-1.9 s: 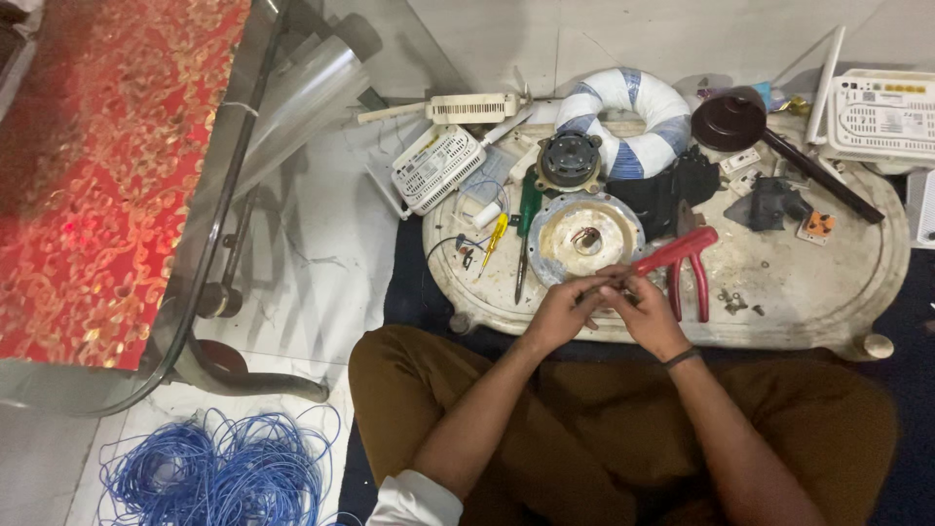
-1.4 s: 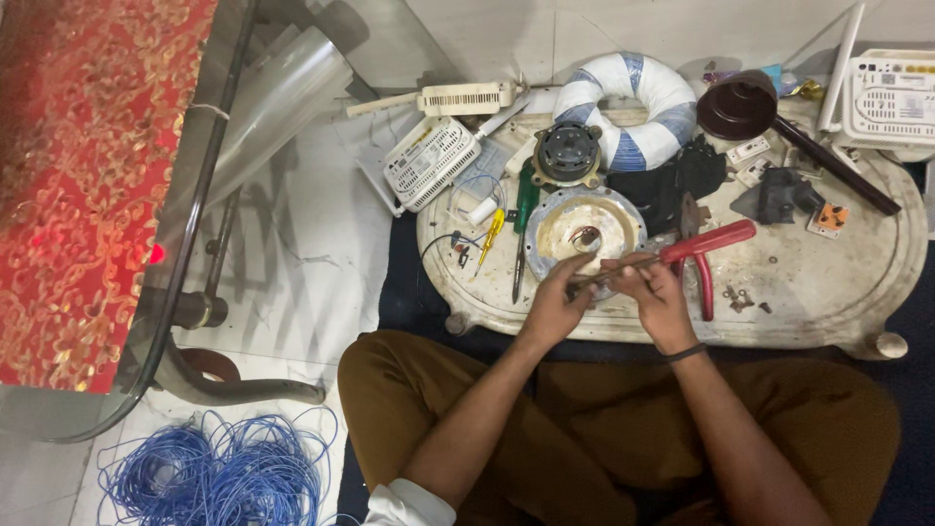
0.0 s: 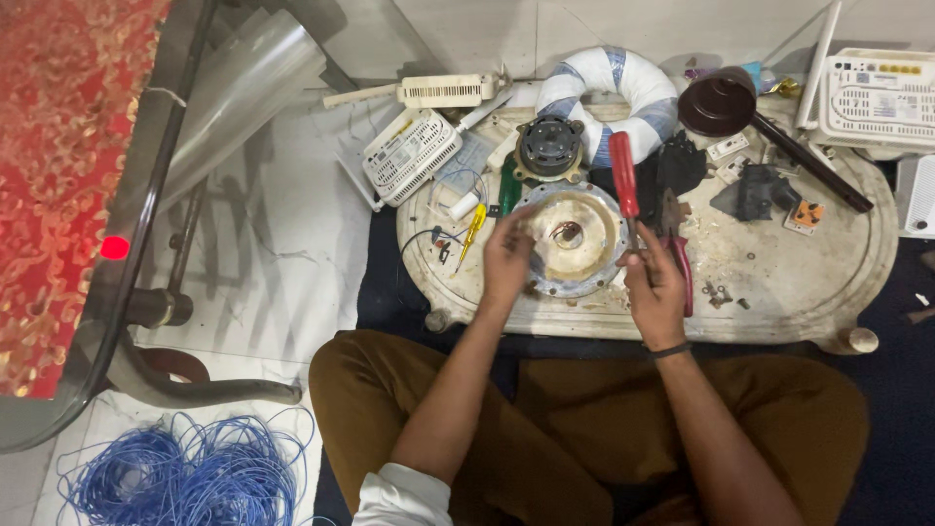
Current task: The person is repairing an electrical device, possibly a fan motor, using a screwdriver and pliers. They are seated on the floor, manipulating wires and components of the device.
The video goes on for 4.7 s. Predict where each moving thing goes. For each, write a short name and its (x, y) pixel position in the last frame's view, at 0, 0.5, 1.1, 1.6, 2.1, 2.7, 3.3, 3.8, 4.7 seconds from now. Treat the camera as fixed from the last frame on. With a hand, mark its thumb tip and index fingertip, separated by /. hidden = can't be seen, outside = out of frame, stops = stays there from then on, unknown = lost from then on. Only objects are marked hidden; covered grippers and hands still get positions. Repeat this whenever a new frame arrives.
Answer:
long red-handled screwdriver: (628, 209) (614, 207) (639, 202) (635, 202) (651, 213) (612, 240) (582, 220) (587, 216) (580, 247)
left hand: (533, 236)/(533, 204) (514, 223)/(515, 202) (546, 271)/(536, 252) (533, 288)/(532, 275) (536, 288)/(536, 276) (514, 282)/(536, 268) (533, 276)/(544, 264) (542, 274)/(551, 265) (542, 281)/(553, 271)
right hand: (627, 261)/(639, 226) (624, 258)/(629, 238) (633, 254)/(640, 237) (633, 254)/(638, 235) (630, 262)/(628, 247) (564, 259)/(586, 242) (550, 250)/(573, 233) (550, 242)/(576, 234) (567, 219)/(575, 241)

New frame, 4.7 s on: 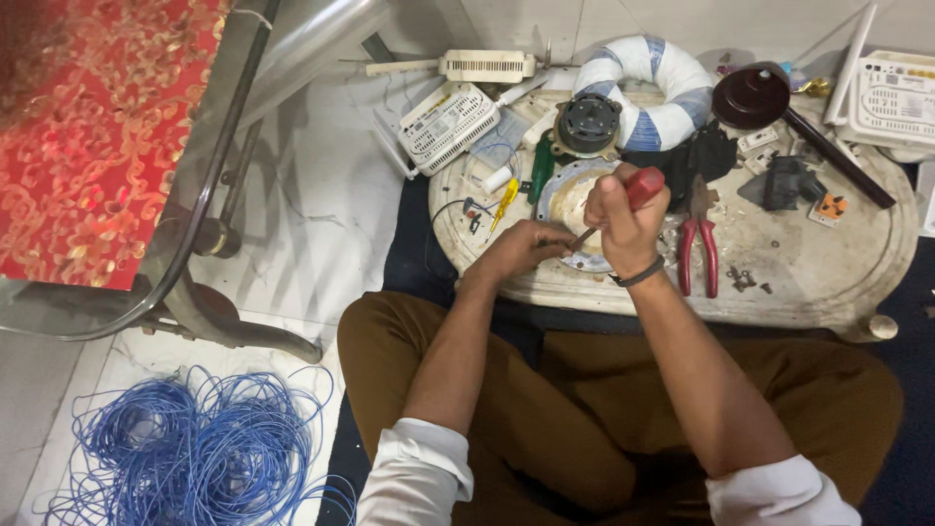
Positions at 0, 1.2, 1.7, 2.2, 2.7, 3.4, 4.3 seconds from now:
long red-handled screwdriver: (617, 207) (614, 238) (617, 237) (618, 247) (584, 230) (598, 206) (598, 223)
left hand: (567, 254)/(577, 245) (548, 207)/(531, 181) (542, 210)/(536, 182) (543, 210)/(538, 182) (543, 214)/(539, 183) (577, 219)/(586, 249) (551, 178)/(608, 168)
right hand: (607, 179)/(611, 204) (604, 190)/(597, 235) (599, 210)/(597, 246) (590, 241)/(607, 264) (549, 242)/(588, 249) (562, 204)/(577, 191) (609, 170)/(592, 213)

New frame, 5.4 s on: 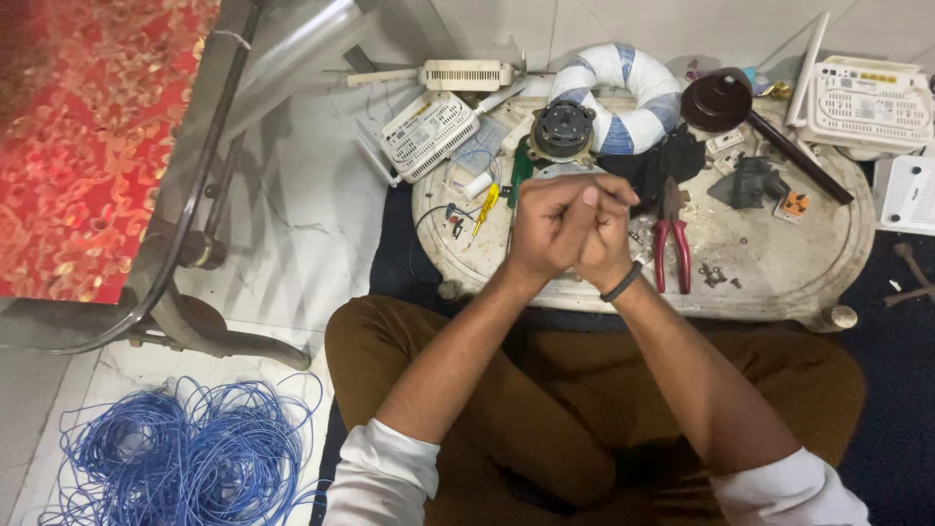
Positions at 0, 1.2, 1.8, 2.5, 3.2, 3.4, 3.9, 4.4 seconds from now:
long red-handled screwdriver: (580, 222) (568, 235) (556, 234) (623, 212) (614, 226) (607, 214) (635, 198) (630, 206)
round cream and grey fan motor housing: (570, 216) (570, 216) (550, 197) (556, 197) (560, 201) (556, 206) stops
left hand: (596, 186)/(619, 203) (574, 235)/(596, 203) (544, 241)/(562, 192) (531, 222)/(518, 216) (512, 207)/(518, 221) (513, 207)/(512, 225) (512, 212)/(500, 233) (589, 230)/(572, 184)
right hand: (578, 208)/(567, 207) (552, 231)/(552, 235) (540, 250)/(540, 247) (624, 175)/(628, 184) (598, 200)/(599, 220) (587, 194)/(593, 215) (644, 169)/(640, 167) (631, 177)/(627, 192)

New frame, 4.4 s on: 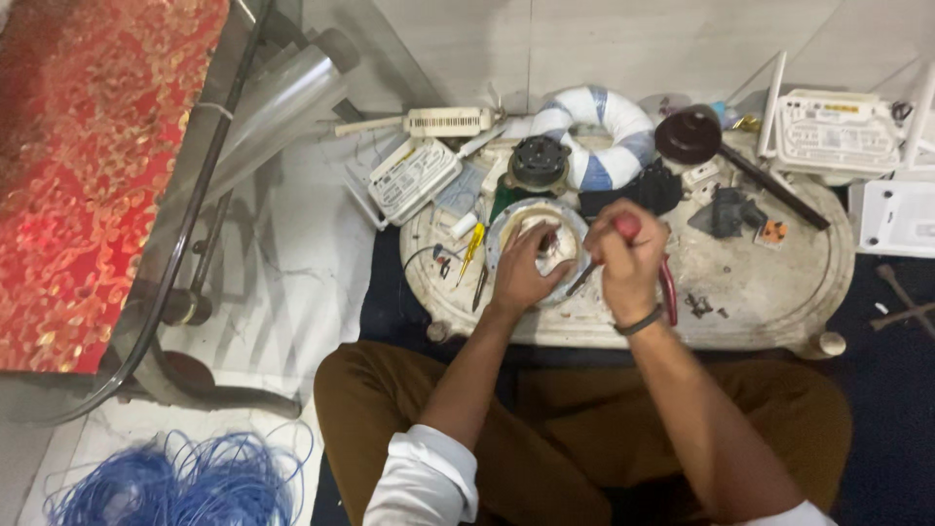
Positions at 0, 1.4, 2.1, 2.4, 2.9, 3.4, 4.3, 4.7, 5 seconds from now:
long red-handled screwdriver: (603, 253) (644, 270) (630, 265) (635, 256) (653, 257) (636, 267) (694, 252) (720, 255) (706, 248)
left hand: (573, 266)/(555, 222) (558, 234)/(553, 239) (560, 236)/(553, 243) (560, 236)/(553, 243) (557, 236)/(553, 242) (559, 236)/(553, 240) (521, 237)/(527, 240) (486, 232)/(508, 235) (468, 238)/(490, 249)
right hand: (603, 225)/(600, 240) (655, 233)/(659, 264) (634, 230)/(635, 258) (640, 212)/(645, 248) (660, 225)/(678, 258) (627, 245)/(647, 269) (781, 228)/(779, 218) (833, 234)/(794, 235) (809, 223)/(805, 206)

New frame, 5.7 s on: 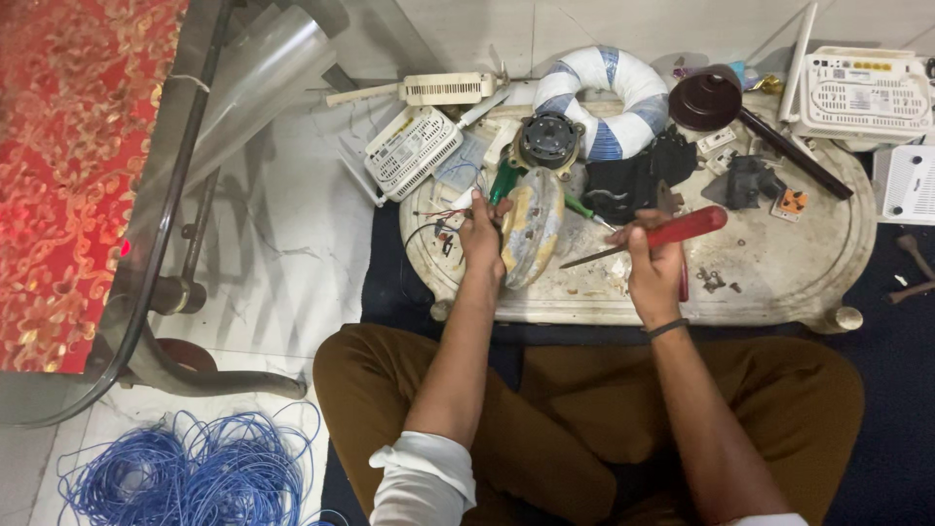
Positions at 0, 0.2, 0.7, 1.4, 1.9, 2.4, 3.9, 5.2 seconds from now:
long red-handled screwdriver: (647, 240) (661, 236) (708, 249) (708, 220) (708, 215) (700, 228) (639, 201) (538, 223)
round cream and grey fan motor housing: (530, 228) (515, 225) (527, 229) (532, 227) (533, 226) (529, 226) (545, 254) (541, 263)
left hand: (475, 195)/(496, 206) (459, 198)/(481, 212) (469, 206)/(488, 223) (474, 206)/(490, 222) (475, 207)/(490, 223) (471, 206)/(489, 222) (554, 251)/(530, 172) (586, 239)/(594, 212)
right hand: (638, 229)/(642, 215) (656, 227)/(657, 213) (714, 242)/(713, 228) (749, 221)/(722, 193) (724, 208)/(721, 194) (719, 226)/(699, 215) (628, 202)/(618, 196) (530, 234)/(535, 201)

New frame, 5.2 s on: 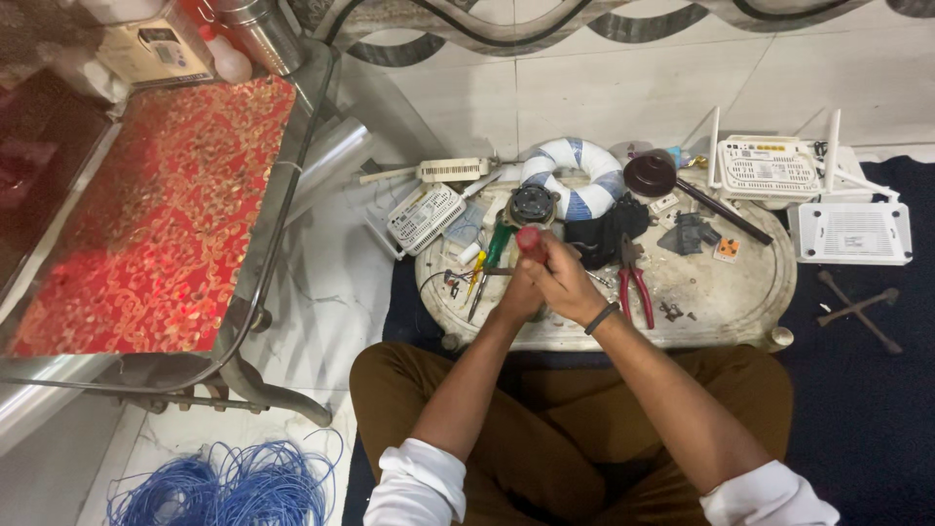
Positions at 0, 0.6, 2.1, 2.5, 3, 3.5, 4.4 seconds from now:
long red-handled screwdriver: (532, 254) (561, 240) (560, 237) (569, 234) (558, 245) (568, 253) (552, 253)
left hand: (565, 266)/(569, 248) (551, 300)/(541, 236) (546, 289)/(544, 256) (546, 288)/(545, 253) (563, 281)/(568, 260) (572, 272)/(575, 250) (546, 269)/(545, 277)
right hand: (527, 260)/(529, 240) (547, 248)/(545, 243) (548, 242)/(548, 240) (559, 239)/(559, 234) (546, 252)/(546, 240) (554, 257)/(554, 248) (604, 271)/(636, 247)

